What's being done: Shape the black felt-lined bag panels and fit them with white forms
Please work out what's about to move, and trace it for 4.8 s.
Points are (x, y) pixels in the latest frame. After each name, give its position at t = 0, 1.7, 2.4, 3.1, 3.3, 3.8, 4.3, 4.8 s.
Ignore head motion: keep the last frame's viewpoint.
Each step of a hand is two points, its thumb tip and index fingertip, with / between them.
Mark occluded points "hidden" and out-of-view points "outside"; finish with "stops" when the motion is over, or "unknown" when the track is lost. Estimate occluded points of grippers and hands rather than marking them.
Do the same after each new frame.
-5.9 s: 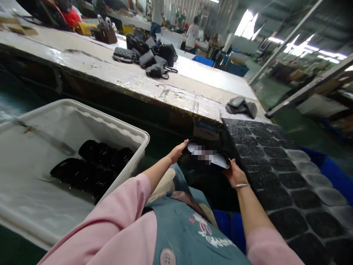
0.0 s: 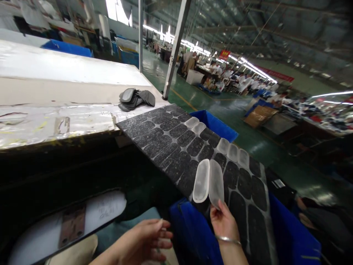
grey oval felt panel: (216, 184) hidden (94, 222) (87, 222) (84, 219) (81, 223) (76, 225) (71, 221)
grey oval felt panel: (201, 180) hidden hidden hidden hidden hidden hidden (205, 199)

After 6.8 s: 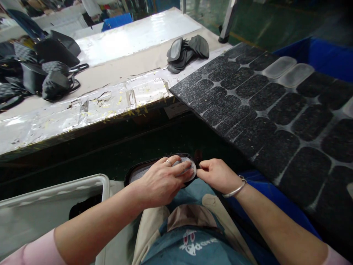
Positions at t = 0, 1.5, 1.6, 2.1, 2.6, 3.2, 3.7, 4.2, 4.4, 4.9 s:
black bag shell with white oval form: (161, 172) (159, 176) (159, 176) (159, 176) (159, 175) (161, 175) (158, 176) (157, 176) (156, 177) (153, 177)
grey oval felt panel: (163, 173) (161, 177) (161, 177) (161, 177) (162, 176) (161, 177) (160, 177) (161, 177) (160, 177) (157, 178)
left hand: (183, 185)/(195, 173) (179, 192)/(189, 175) (179, 192)/(189, 175) (178, 193)/(189, 175) (179, 193)/(189, 174) (177, 193)/(189, 174) (176, 194)/(190, 174) (181, 196)/(193, 175) (181, 197)/(192, 175) (177, 189)/(187, 173)
right hand: (200, 171)/(207, 178) (191, 156)/(196, 161) (192, 154)/(196, 160) (186, 155)/(183, 153) (185, 150)/(187, 155) (198, 159)/(190, 158) (197, 159)/(194, 163) (197, 169)/(202, 180) (198, 169)/(201, 178) (194, 174)/(198, 190)

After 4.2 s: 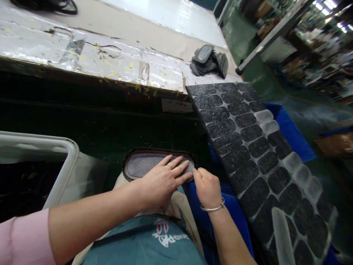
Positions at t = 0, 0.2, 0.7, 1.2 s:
left hand: (176, 191)/(194, 175) (176, 191)/(194, 174) (179, 184)/(192, 172) (178, 182)/(186, 177)
right hand: (195, 170)/(197, 181) (196, 170)/(196, 179) (196, 174)/(191, 188) (191, 177)/(191, 190)

